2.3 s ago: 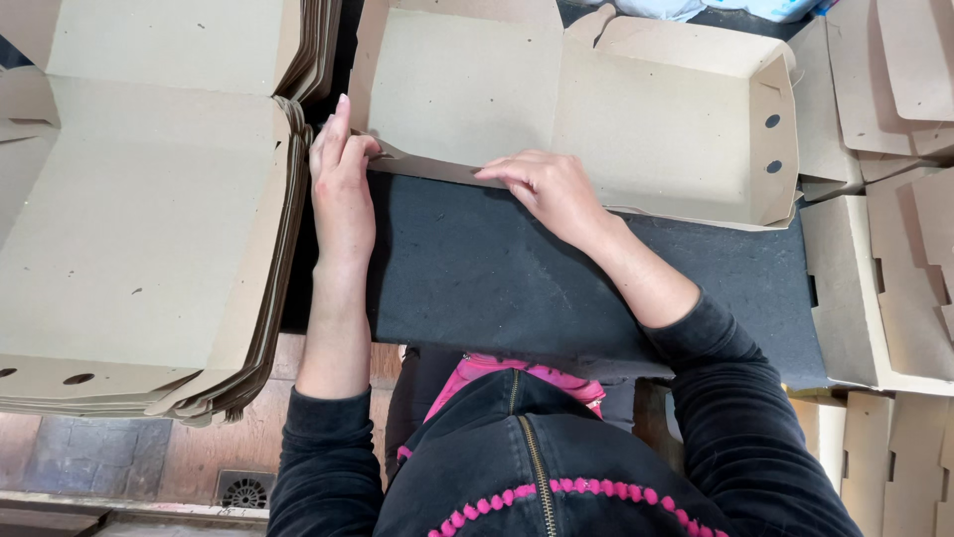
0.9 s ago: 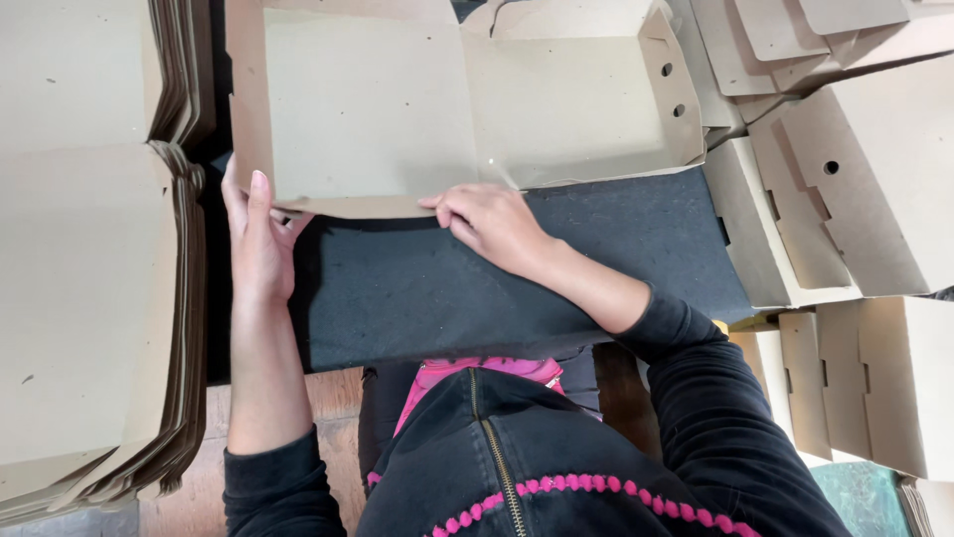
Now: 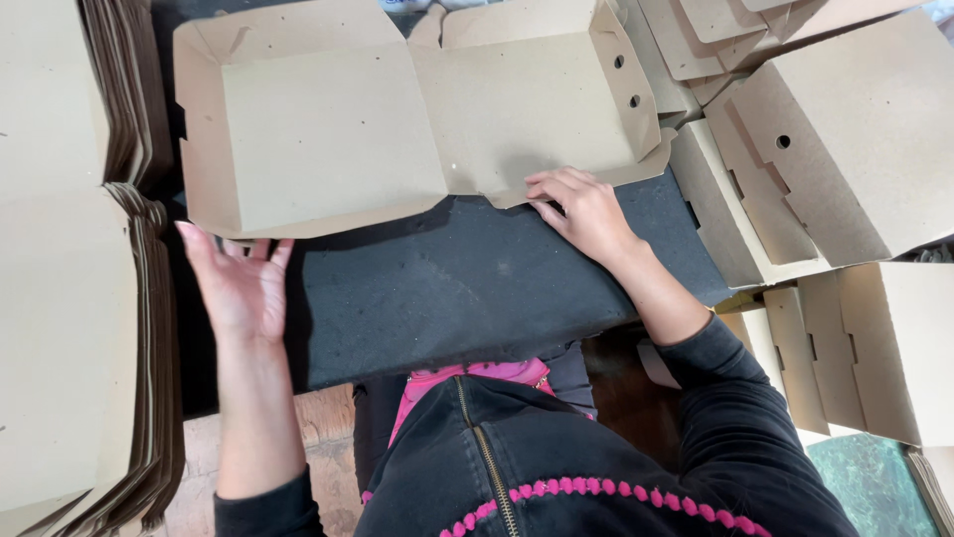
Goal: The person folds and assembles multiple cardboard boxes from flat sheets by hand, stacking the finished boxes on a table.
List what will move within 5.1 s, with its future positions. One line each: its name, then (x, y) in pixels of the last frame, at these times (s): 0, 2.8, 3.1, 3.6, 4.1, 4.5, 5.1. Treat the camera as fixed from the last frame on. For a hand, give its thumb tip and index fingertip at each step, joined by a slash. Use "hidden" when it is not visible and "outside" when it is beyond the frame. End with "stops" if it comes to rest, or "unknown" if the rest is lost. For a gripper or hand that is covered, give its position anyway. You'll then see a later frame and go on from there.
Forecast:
brown cardboard clamshell box: (425, 113) outside outside outside outside outside outside
left hand: (177, 230)/(203, 190) outside outside outside outside outside outside
right hand: (533, 199)/(531, 197) outside outside (3, 86)/outside (109, 373)/(80, 306) (90, 367)/(67, 300) (152, 450)/(71, 387)

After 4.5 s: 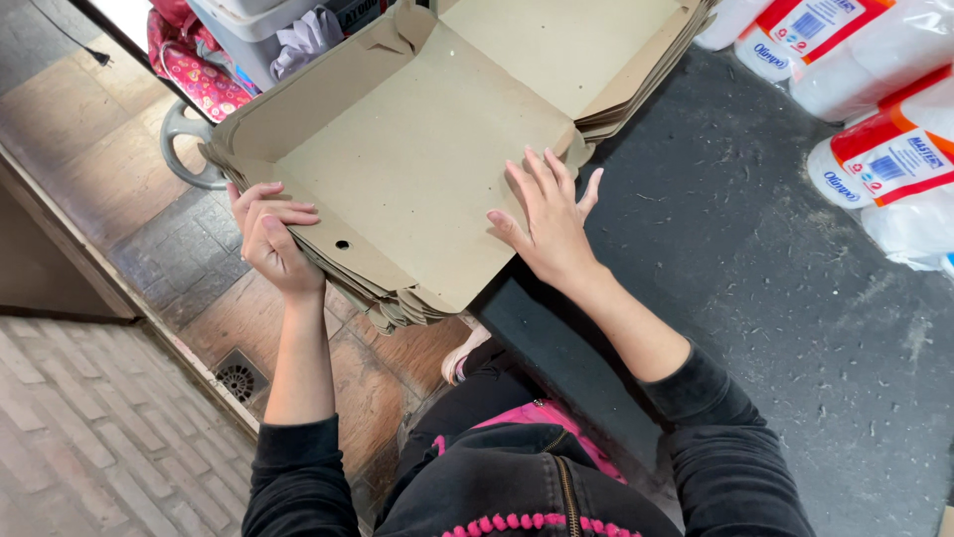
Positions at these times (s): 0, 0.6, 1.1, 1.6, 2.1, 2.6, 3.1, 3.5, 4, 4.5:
brown cardboard clamshell box: (499, 78) (678, 159) stops
left hand: (261, 218)/(315, 222) (290, 238)/(339, 239) (672, 386)/(679, 380) (748, 502)/(751, 511) (752, 493)/(751, 504) (754, 499)/(750, 510) (730, 534)/outside (797, 463)/(820, 435) (855, 389)/(907, 375) (862, 372)/outside
right hand: (486, 215)/(509, 166) (472, 297)/(476, 217) (735, 415)/(769, 380) outside outside outside outside outside outside outside

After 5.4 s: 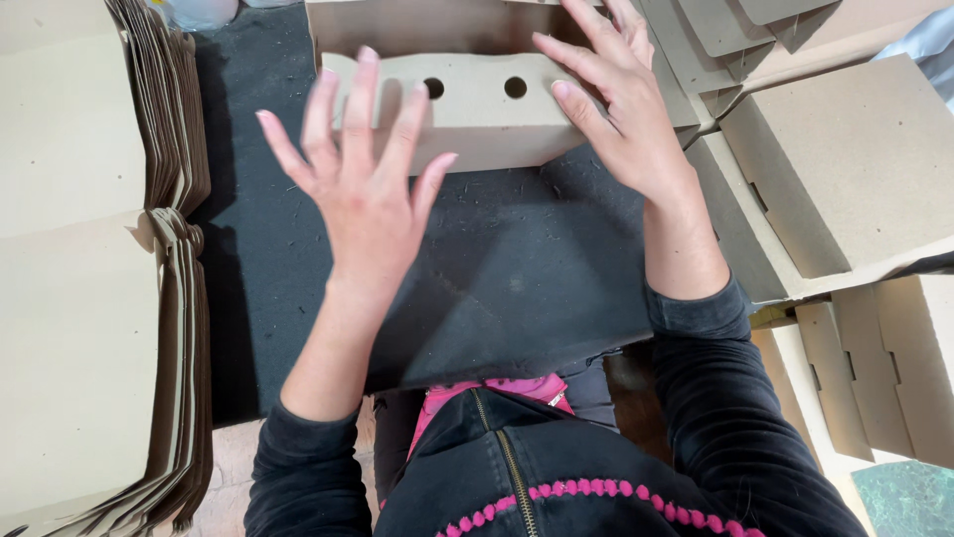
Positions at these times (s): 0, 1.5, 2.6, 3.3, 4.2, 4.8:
brown cardboard clamshell box: (455, 82) (468, 121) (465, 129) (463, 167) (516, 160) (452, 146)
left hand: (460, 150)/(421, 85) (411, 198)/(358, 121) (343, 133)/(341, 156) (407, 324)/(416, 301) (515, 396)/(518, 352) (334, 238)/(336, 259)
right hand: (558, 81)/(536, 41) (627, 91)/(620, 121) (580, 169)/(622, 129) (618, 67)/(613, 46) (669, 159)/(673, 139) (554, 225)/(518, 222)

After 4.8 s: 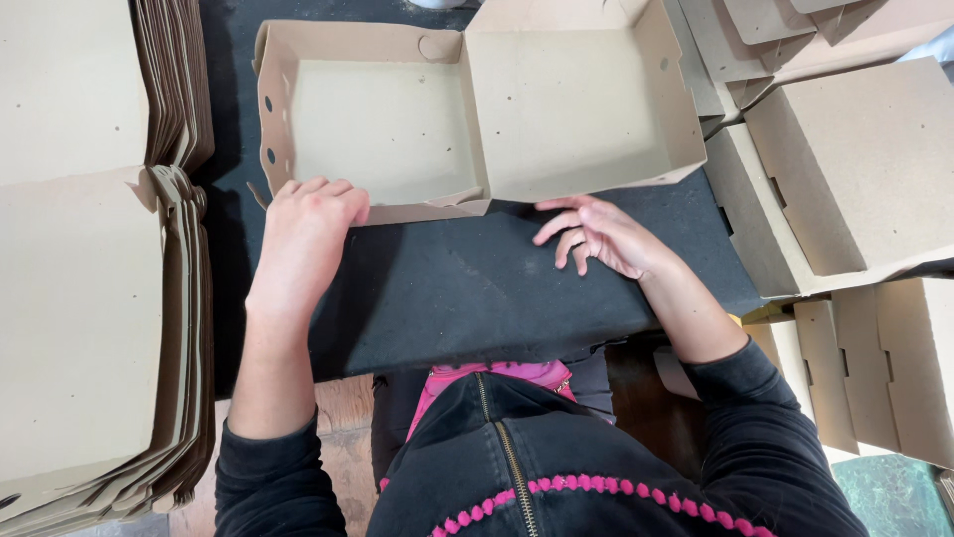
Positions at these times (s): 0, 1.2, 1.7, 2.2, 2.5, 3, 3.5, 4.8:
brown cardboard clamshell box: (477, 119) (460, 115) (465, 108) (414, 108) (412, 115) (417, 104) (421, 104) (435, 108)
left hand: (348, 208)/(351, 230) (414, 194)/(432, 202) (384, 180)/(407, 176) (344, 197)/(352, 169) (489, 224)/(502, 200) (506, 206)/(516, 174) (509, 208)/(518, 172) (543, 77)/(531, 65)
right hand: (579, 208)/(539, 204) (481, 207)/(468, 209) (498, 205)/(485, 191) (516, 180)/(505, 174) (608, 132)/(592, 124) (621, 155)/(614, 151) (617, 148)/(604, 151) (694, 119)/(704, 106)

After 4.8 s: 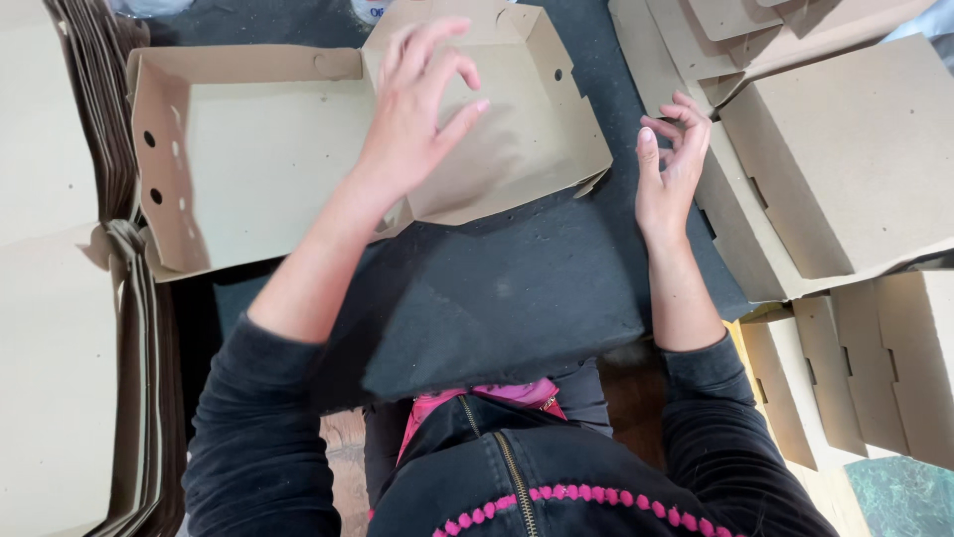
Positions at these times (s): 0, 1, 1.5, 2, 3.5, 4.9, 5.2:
brown cardboard clamshell box: (373, 142) hidden hidden (312, 97) (380, 103) (378, 117) (381, 120)
right hand: (648, 128)/(660, 112) (708, 146)/(769, 106) (491, 193)/(483, 139) (345, 230)/(333, 146) (519, 165)/(519, 164) (515, 166)/(511, 156) (371, 219)/(335, 176)

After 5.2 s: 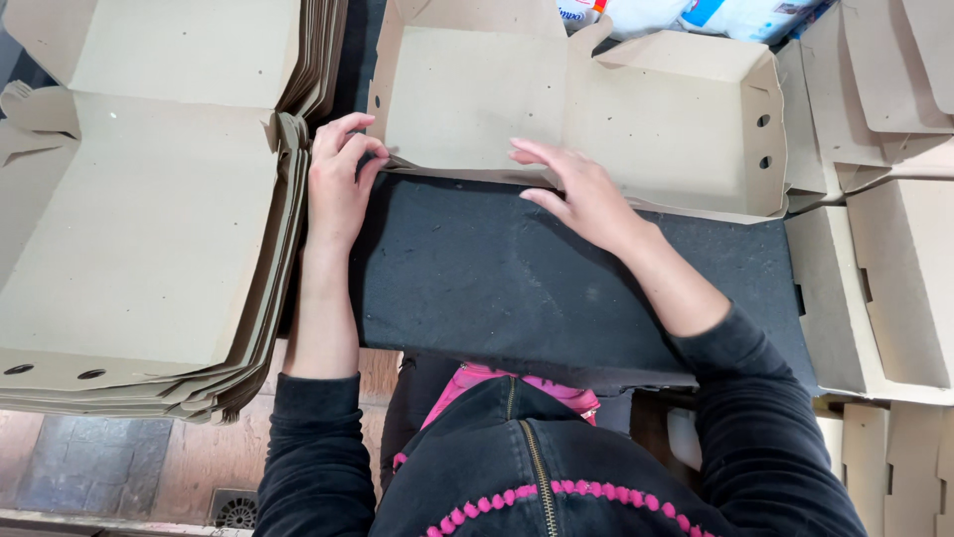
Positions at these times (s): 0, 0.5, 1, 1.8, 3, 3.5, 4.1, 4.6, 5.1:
brown cardboard clamshell box: (566, 107) (562, 102) (560, 107) (557, 137) hidden (474, 122) (149, 150) (153, 148) (115, 146)
left hand: (386, 155)/(379, 156) (352, 148)/(370, 141) (324, 129)/(343, 130) (464, 200)/(436, 161) (410, 263)/(388, 206) (385, 293)/(392, 277) outside outside outside
right hand: (524, 193)/(513, 144) (496, 147)/(488, 128) (496, 193)/(492, 168) (625, 242)/(635, 244) unknown

